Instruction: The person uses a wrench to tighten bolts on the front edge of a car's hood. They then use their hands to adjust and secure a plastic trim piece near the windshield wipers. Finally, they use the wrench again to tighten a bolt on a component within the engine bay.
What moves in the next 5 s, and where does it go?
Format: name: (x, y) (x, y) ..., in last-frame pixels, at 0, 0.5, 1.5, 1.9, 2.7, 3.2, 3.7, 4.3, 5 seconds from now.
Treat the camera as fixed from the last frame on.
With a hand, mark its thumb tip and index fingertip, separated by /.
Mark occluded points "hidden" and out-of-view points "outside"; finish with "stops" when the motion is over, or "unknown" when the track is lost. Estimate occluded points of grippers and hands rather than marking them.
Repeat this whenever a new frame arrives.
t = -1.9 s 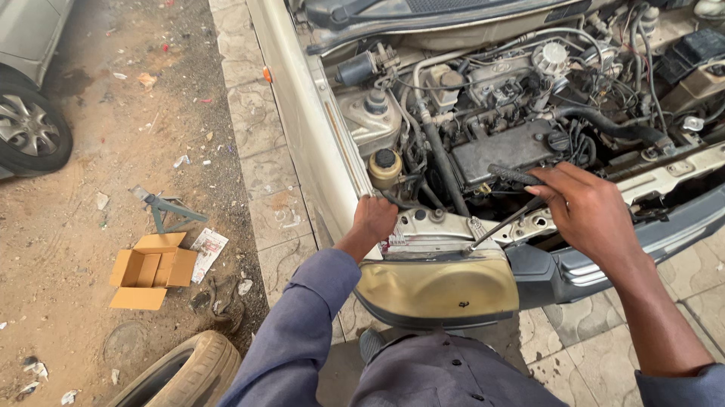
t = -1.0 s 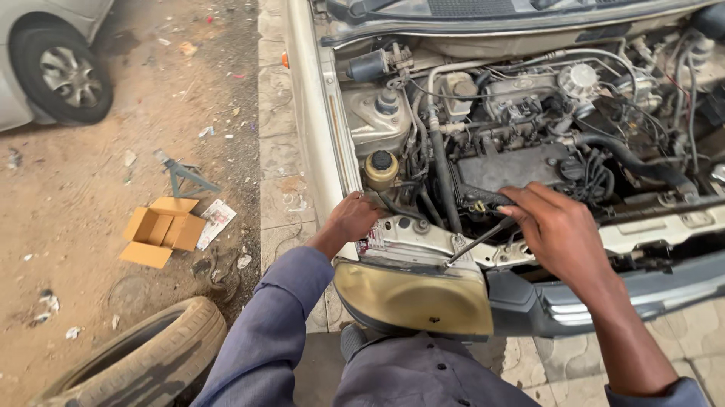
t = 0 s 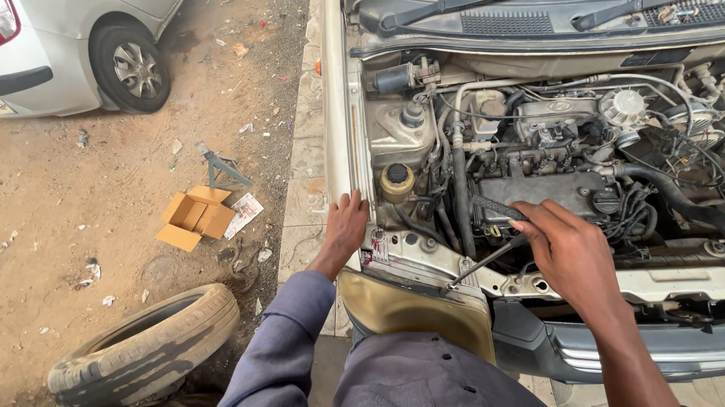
left hand: (357, 222)/(361, 208) (364, 219)/(366, 208) (367, 266)/(359, 250) (370, 277)/(364, 266) (376, 229)/(370, 230) (367, 232)/(360, 217) (361, 230)/(362, 223) (358, 229)/(362, 225) (361, 222)/(364, 220)
right hand: (517, 225)/(515, 204) (525, 224)/(522, 204) (524, 211)/(520, 191) (521, 208)/(513, 189) (518, 210)/(514, 190) (516, 207)/(511, 189) stops

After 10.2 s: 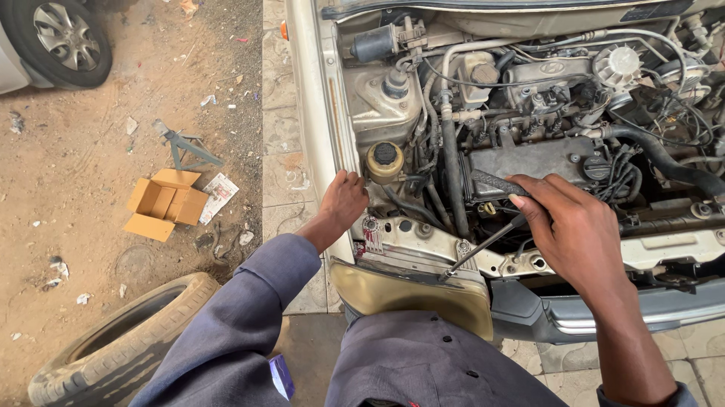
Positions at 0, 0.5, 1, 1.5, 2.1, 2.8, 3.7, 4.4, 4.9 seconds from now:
black T-handle socket wrench: (515, 222) (511, 231) (510, 244) (506, 250) (503, 249) (505, 247) (529, 245) (540, 235) (546, 238)
left hand: (349, 209)/(352, 203) (357, 199)/(359, 197) (383, 221)/(386, 205) (382, 217)/(370, 219) (371, 217)/(372, 216) (378, 221)/(384, 207) (374, 233)/(368, 227) (378, 253)/(374, 245) (376, 256)/(372, 251)
right hand: (514, 199)/(511, 179) (510, 210)/(510, 187) (510, 221)/(511, 200) (508, 227)/(511, 206) (505, 226)/(509, 206) (507, 223)/(511, 204) (536, 225)/(535, 202) (546, 211)/(548, 194) (552, 215)/(553, 198)

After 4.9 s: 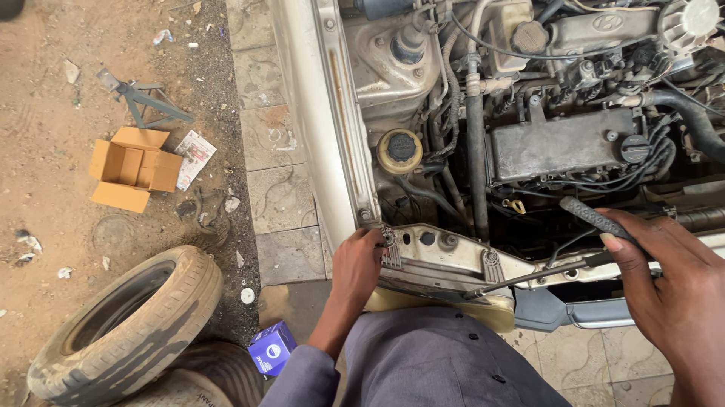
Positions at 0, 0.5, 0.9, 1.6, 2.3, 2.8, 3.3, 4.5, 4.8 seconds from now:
black T-handle socket wrench: (595, 260) (595, 259) (592, 259) (591, 262) (568, 263) stops
left hand: (385, 247)/(379, 242) (383, 247)/(386, 241) (381, 241)/(382, 237) (380, 233)/(385, 225) (386, 218)/(385, 215) (377, 213)/(385, 207) (378, 207)/(380, 204) (377, 205)/(380, 201) (380, 208)/(373, 199)
right hand: (606, 235)/(606, 212) (606, 231)/(606, 208) (607, 235)/(611, 211) (603, 234)/(611, 212) (574, 239)/(577, 213) (569, 244)/(570, 217) (567, 244)/(569, 216) (574, 241)/(574, 212) (572, 240)/(572, 212)

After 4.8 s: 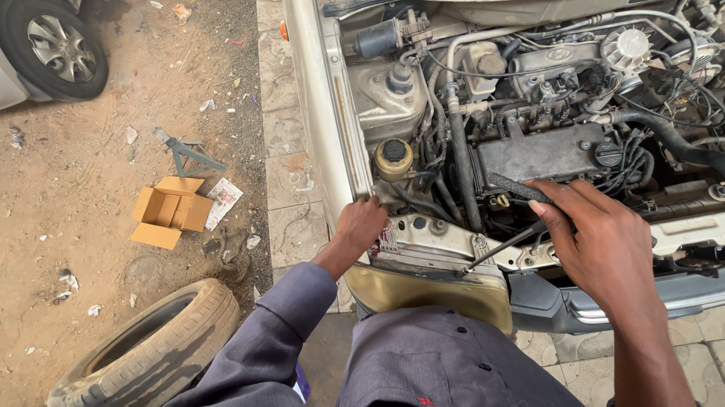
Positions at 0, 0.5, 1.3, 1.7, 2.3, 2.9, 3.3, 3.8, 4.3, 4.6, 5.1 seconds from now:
black T-handle socket wrench: (535, 228) (533, 229) (527, 233) (525, 239) (519, 244) (526, 247) (537, 257) (537, 277) (518, 263) (523, 250) (548, 248)
left hand: (385, 224)/(379, 217) (391, 226)/(387, 212) (384, 218)/(392, 209) (381, 211)/(384, 210) (379, 207)/(379, 206) (391, 212)/(393, 212) (410, 214)/(412, 217) (431, 224)/(432, 225) (422, 226)/(426, 228) (411, 226)/(415, 225) (412, 244)/(417, 239)
right hand: (537, 205)/(534, 182) (533, 206)/(531, 184) (528, 210)/(524, 188) (527, 216)/(523, 193) (516, 227)/(513, 203) (526, 224)/(524, 199) (538, 237)/(545, 213) (544, 265)/(554, 245) (515, 253)/(519, 224) (524, 240)/(523, 202) (571, 242)/(568, 212)

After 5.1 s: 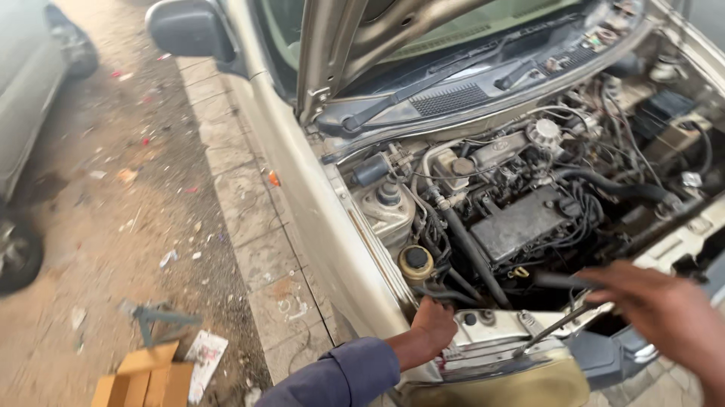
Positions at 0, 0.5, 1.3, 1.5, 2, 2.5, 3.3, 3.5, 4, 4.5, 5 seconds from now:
black T-handle socket wrench: (587, 305) (538, 230) (383, 149) (381, 160) (391, 148) (400, 147) (387, 138) (406, 146) (401, 152) (391, 155) (385, 153)
left hand: (440, 339)/(441, 332) (415, 255)/(418, 224) (368, 198)/(369, 191) (368, 198)/(367, 192) (369, 196)/(370, 195) (372, 196)/(370, 195) (341, 100)/(372, 92) (360, 81)/(370, 119) (359, 95)/(359, 135) (329, 108)/(338, 154) (320, 137)/(333, 181)
right hand: (602, 294)/(586, 269) (564, 219)/(577, 215) (383, 146)/(377, 129) (376, 150)/(374, 132) (375, 124)/(377, 110) (389, 128)/(390, 115) (384, 124)/(392, 110) (403, 155)/(414, 127) (411, 130)/(431, 154) (399, 135)/(418, 160) (389, 145)/(411, 152)

